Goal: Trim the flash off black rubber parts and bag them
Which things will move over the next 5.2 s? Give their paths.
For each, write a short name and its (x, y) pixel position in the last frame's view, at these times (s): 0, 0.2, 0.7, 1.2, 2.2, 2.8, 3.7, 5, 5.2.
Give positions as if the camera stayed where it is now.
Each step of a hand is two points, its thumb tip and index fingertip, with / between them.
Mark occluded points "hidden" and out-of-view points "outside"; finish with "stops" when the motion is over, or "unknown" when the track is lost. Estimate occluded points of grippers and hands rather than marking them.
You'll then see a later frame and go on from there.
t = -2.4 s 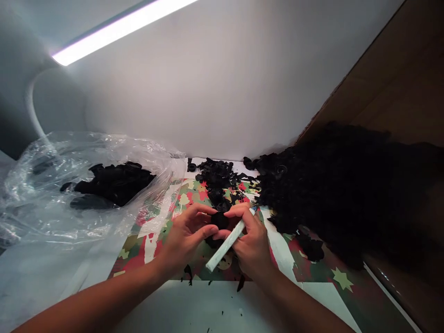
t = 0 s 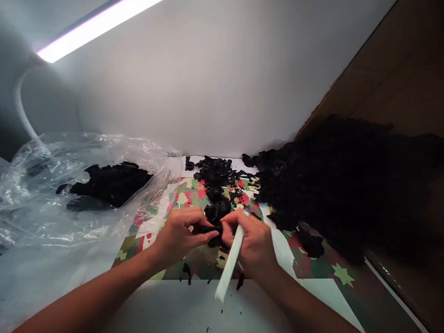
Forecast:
white-handled trimming knife: (232, 257) (268, 228) (271, 240) (260, 248) (263, 245) (253, 260) (256, 256) (250, 268) (254, 254)
left hand: (218, 231)/(209, 236) (217, 233)/(205, 238) (213, 229)/(204, 235) (211, 230)/(204, 234) (213, 230)/(202, 236) (213, 232)/(203, 236) (210, 234)/(201, 236) (211, 241)/(199, 239) (214, 240)/(200, 239)
right hand: (231, 221)/(227, 226) (243, 198)/(241, 210) (229, 219)/(228, 217) (219, 232)/(226, 243) (222, 228)/(225, 238) (218, 230)/(217, 240) (216, 234)/(218, 246) (213, 236)/(207, 243) (221, 224)/(216, 230)

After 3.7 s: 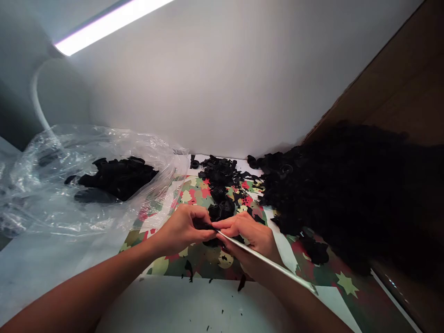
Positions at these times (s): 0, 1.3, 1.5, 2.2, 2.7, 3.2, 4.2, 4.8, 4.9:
white-handled trimming knife: (262, 259) (256, 270) (260, 256) (255, 257) (245, 272) (276, 214) (272, 215) (260, 216) (262, 216)
small black rubber part: (205, 224) (204, 228) (206, 228) (203, 230) (204, 229) (206, 208) hidden hidden hidden
left hand: (215, 233)/(206, 235) (216, 240)/(204, 237) (219, 239)/(205, 237) (216, 243)/(200, 238) (215, 241)/(200, 239) (207, 211)/(214, 206) (150, 163)/(151, 160) (216, 224)/(220, 220) (207, 215)/(215, 214)
right hand: (221, 234)/(223, 245) (219, 236)/(213, 242) (226, 224)/(221, 229) (216, 238)/(217, 245) (217, 233)/(208, 234) (240, 201)/(245, 210) (241, 204)/(240, 208) (231, 213)/(233, 219) (230, 213)/(232, 219)

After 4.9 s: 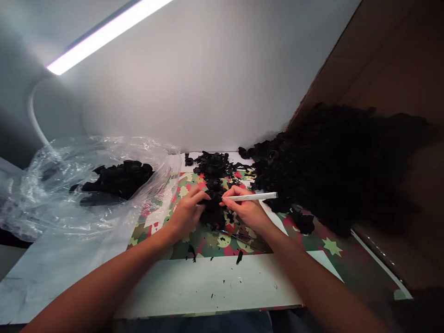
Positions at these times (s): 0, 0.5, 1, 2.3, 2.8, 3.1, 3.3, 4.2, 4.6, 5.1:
white-handled trimming knife: (250, 197) (249, 209) (245, 213) (251, 203) (250, 210) (264, 210) (242, 205) (261, 177) (239, 187) (251, 213)
small black rubber part: (207, 203) (204, 200) (204, 201) (203, 195) (208, 202) (207, 205) (206, 205) (221, 232) (203, 208) (204, 206)
ragged black rubber sheet of parts: (216, 201) (214, 195) (214, 193) (216, 189) (223, 184) stops
left hand: (203, 205)/(210, 202) (210, 203)/(207, 193) (214, 208)/(208, 192) (205, 196)/(202, 186) (212, 207)/(209, 196) (215, 209)/(215, 198) (214, 210)/(215, 202) (214, 224)/(218, 229) (206, 203)/(204, 203) (207, 207)/(201, 199)
right hand: (222, 198)/(224, 204) (219, 201)/(220, 208) (218, 203)/(217, 209) (225, 196)/(230, 205) (219, 201)/(217, 208) (228, 197)/(228, 206) (229, 196)/(218, 196) (237, 184)/(237, 194) (231, 185)/(227, 194) (218, 205)/(218, 206)

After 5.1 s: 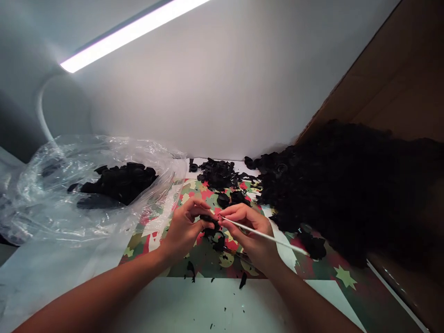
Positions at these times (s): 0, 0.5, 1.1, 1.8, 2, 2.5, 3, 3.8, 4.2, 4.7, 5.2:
white-handled trimming knife: (262, 235) (254, 250) (241, 242) (258, 227) (262, 238) (254, 250) (254, 242) (258, 239) (252, 250) (251, 222) (247, 239)
small black rubber part: (208, 219) (206, 218) (210, 223) (208, 214) (214, 217) (212, 212) (215, 217) (212, 211) (212, 212) (207, 205) (208, 207)
left hand: (212, 221)/(206, 211) (214, 222)/(205, 215) (218, 228)/(208, 218) (212, 215)/(209, 205) (215, 218)/(212, 211) (212, 214)/(212, 205) (218, 224)/(222, 208) (214, 215)/(212, 202) (215, 220)/(213, 201) (208, 210)/(204, 198) (209, 208)/(206, 203)
right hand: (225, 221)/(225, 222) (222, 227)/(219, 234) (226, 213)/(220, 217) (225, 210)/(221, 227) (221, 213)/(223, 230) (219, 219)/(216, 224) (220, 215)/(221, 224) (224, 221)/(230, 230) (224, 219)/(225, 228) (245, 202)/(244, 211) (233, 211)/(224, 201)

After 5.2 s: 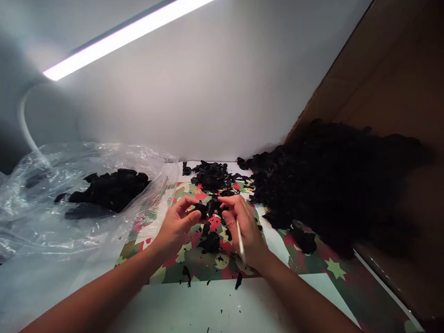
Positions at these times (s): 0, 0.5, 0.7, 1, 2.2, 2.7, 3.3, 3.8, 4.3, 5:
white-handled trimming knife: (240, 239) (241, 242) (232, 240) (217, 239) (258, 222) (243, 247) (251, 232) (242, 247) (255, 229) (231, 265)
small black rubber part: (201, 209) (203, 217) (206, 219) (205, 222) (201, 218) (200, 221) (201, 221) (197, 223) stops
left hand: (201, 211)/(199, 205) (213, 226)/(211, 209) (212, 227)/(214, 212) (214, 229)/(215, 216) (207, 221)/(206, 220) (209, 223)/(207, 223) (210, 229)/(209, 228) stops
right hand: (225, 212)/(216, 203) (222, 212)/(220, 222) (216, 216)/(210, 212) (215, 219)/(211, 224) (225, 211)/(221, 212) (214, 229)/(213, 235) (217, 223)/(218, 229) (211, 231)/(211, 238) (219, 219)/(221, 226) (213, 228)/(208, 234)

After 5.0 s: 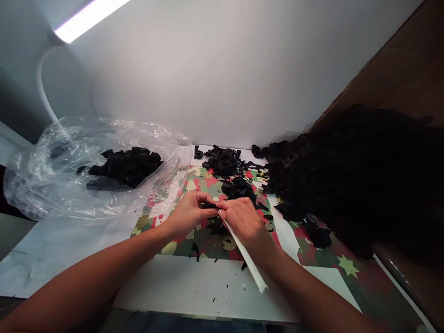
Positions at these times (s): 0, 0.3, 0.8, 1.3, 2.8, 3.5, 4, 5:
white-handled trimming knife: (241, 249) (271, 215) (264, 230) (255, 234) (270, 235) (253, 225) (269, 202) (269, 208)
small black rubber part: (207, 204) (209, 206) (210, 208) (209, 210) (212, 204) (208, 204) (210, 191) (215, 192)
left hand: (221, 214)/(217, 212) (224, 216)/(220, 213) (220, 215)/(218, 213) (211, 217)/(215, 218) (222, 208)/(218, 206) (217, 208)/(215, 207) (214, 195)/(217, 185) (217, 200)/(214, 187)
right hand: (225, 212)/(219, 218) (239, 195)/(241, 203) (226, 213)/(227, 220) (222, 217)/(223, 223) (230, 210)/(230, 216) (224, 207)/(218, 212) (234, 188)/(239, 199) (230, 197)/(233, 209)

